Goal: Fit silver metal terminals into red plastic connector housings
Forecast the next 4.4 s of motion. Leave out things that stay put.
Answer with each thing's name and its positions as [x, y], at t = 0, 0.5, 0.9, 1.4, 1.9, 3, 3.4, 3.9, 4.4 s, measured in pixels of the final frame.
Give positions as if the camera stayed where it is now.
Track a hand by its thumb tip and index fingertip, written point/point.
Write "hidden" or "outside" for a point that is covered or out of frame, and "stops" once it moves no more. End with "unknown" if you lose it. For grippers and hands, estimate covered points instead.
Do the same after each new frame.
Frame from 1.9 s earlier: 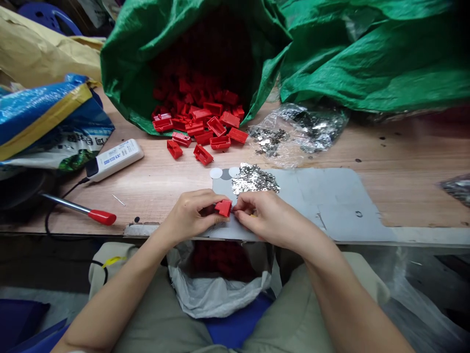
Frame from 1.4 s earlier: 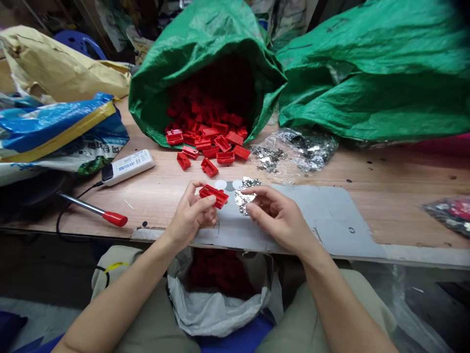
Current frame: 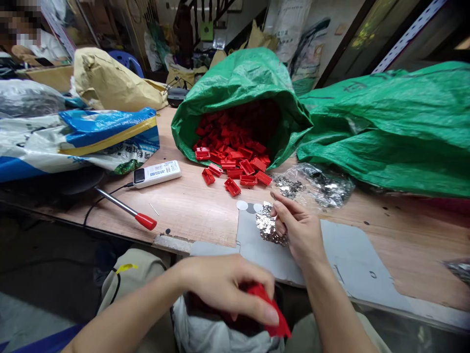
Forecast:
red plastic connector housing: [232, 187] [233, 186] [234, 202] [238, 211] [236, 212] [239, 221] [236, 223] [234, 240] [241, 225]
small yellow-handled pick tool: hidden hidden hidden hidden [278, 202] [256, 211] [257, 218] [248, 221] [275, 225]
left hand: [274, 307]/[258, 300] [264, 317]/[265, 306] [236, 198]/[234, 203] [238, 198]/[238, 204] [236, 198]/[236, 207] [244, 207]/[239, 214] [242, 209]/[236, 217] [244, 221]/[247, 225] [251, 233]/[246, 222]
right hand: [271, 202]/[267, 192] [235, 198]/[229, 191] [235, 211]/[227, 208] [283, 193]/[279, 194] [254, 199]/[262, 202] [247, 215]/[252, 225] [244, 217]/[244, 225] [241, 235]/[244, 228] [263, 220]/[262, 223]

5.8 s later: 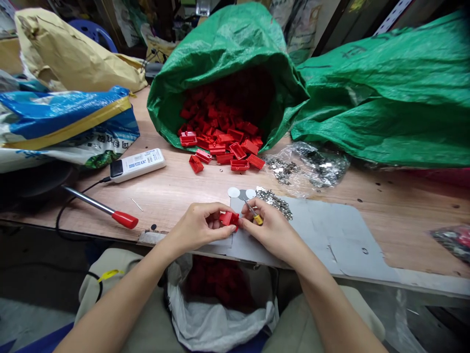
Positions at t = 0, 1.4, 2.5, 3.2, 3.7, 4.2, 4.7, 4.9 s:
small yellow-handled pick tool: [256, 217] [250, 227] [243, 226] stops
left hand: [236, 228]/[236, 219] [235, 231]/[236, 220] [237, 230]/[232, 228] [237, 229]/[232, 226] [236, 229]/[234, 223] [237, 230]/[233, 224] stops
right hand: [241, 219]/[245, 216] [243, 230]/[237, 231] [246, 227]/[247, 235] [246, 226]/[247, 234] [243, 224]/[245, 232] [244, 226]/[244, 234] stops

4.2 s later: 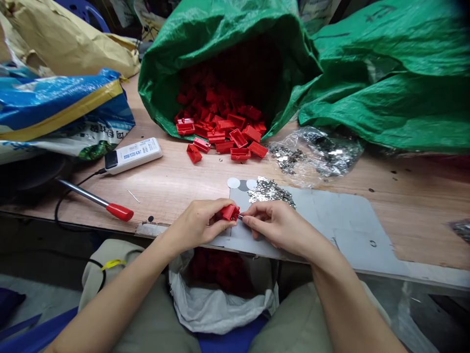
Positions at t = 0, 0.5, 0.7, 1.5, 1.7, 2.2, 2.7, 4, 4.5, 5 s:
red plastic connector housing: [230, 213] [232, 213] [232, 212] [224, 192] [225, 192] [226, 192] [231, 204] hidden hidden hidden
red plastic connector housing: [240, 154] [240, 154] [240, 154] [240, 154] [240, 154] [240, 154] [240, 154] [227, 184] [233, 189] [235, 191]
small yellow-handled pick tool: [245, 215] [243, 215] [243, 215] [263, 212] [262, 214] hidden hidden [242, 175] [298, 151] hidden
left hand: [235, 222]/[232, 216] [236, 223]/[231, 220] [235, 224]/[233, 219] [221, 178]/[229, 197] [222, 180]/[231, 197] [226, 177]/[225, 197] [231, 178]/[225, 204] [227, 188]/[231, 171] [234, 193]/[234, 174] [235, 197]/[236, 186]
right hand: [243, 218]/[244, 226] [244, 219]/[243, 227] [244, 219]/[243, 226] [242, 203]/[231, 189] [240, 204]/[228, 187] [252, 201]/[240, 192] [253, 188]/[251, 178] [237, 175]/[240, 187] [289, 157]/[290, 161] unknown

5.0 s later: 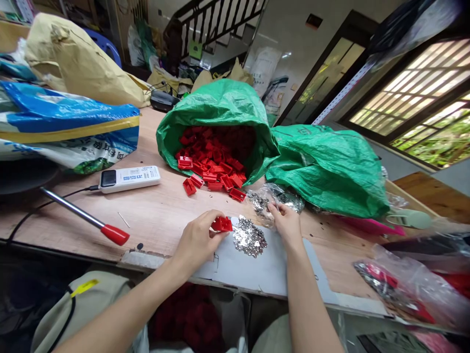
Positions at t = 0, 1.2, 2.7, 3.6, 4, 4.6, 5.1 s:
small yellow-handled pick tool: hidden [269, 208] [301, 211] hidden hidden hidden hidden

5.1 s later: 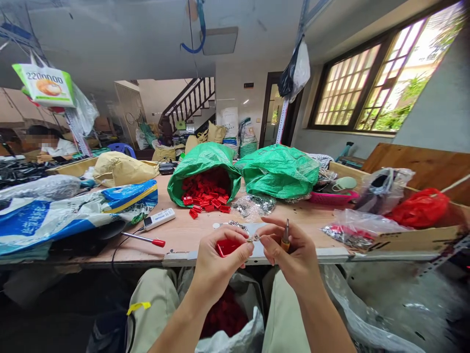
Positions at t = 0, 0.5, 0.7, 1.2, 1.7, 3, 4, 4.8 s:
red plastic connector housing: [228, 247] [236, 255] [242, 264] [245, 269] [238, 263] [240, 270] [206, 223] [212, 224]
small yellow-handled pick tool: [286, 237] [283, 250] [288, 262] [290, 271] [281, 265] [283, 269] [332, 208] hidden
left hand: [254, 243]/[250, 249] [257, 252]/[252, 251] [264, 261]/[259, 261] [268, 266]/[264, 271] [261, 258]/[259, 266] [263, 269]/[262, 275] [216, 220]/[208, 220] [214, 218]/[215, 219]
right hand: [263, 234]/[259, 219] [260, 245]/[256, 229] [266, 259]/[261, 241] [271, 262]/[274, 276] [262, 258]/[263, 269] [266, 265]/[264, 275] [317, 205]/[318, 206] [235, 204]/[236, 206]

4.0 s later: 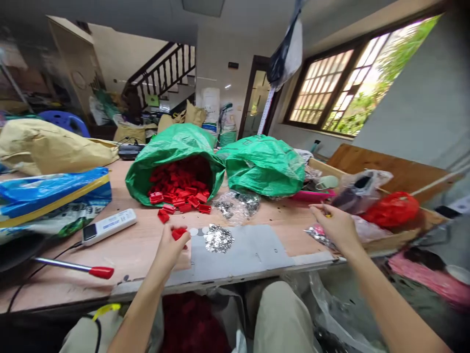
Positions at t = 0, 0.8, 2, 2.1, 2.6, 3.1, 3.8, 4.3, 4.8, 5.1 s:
red plastic connector housing: [178, 233] [187, 231] [184, 227] [184, 228] [185, 231] [190, 235] [189, 229] stops
small yellow-handled pick tool: [326, 212] hidden [205, 219] [205, 220] [194, 223] [204, 228] [207, 225] [214, 236] [215, 231] [212, 234]
left hand: [192, 229]/[182, 228] [191, 224]/[191, 223] [190, 229]/[182, 221] [191, 231]/[183, 222] [191, 234]/[185, 224] [194, 239]/[193, 228] [194, 235]/[186, 226] stops
right hand: [311, 209]/[309, 208] [216, 201]/[217, 203] [191, 217]/[193, 215] [190, 219]/[192, 218] [189, 223]/[191, 226] [192, 226]/[197, 234] [199, 224]/[202, 231] [207, 238]/[207, 241] [208, 231]/[207, 235] [206, 235]/[204, 238]

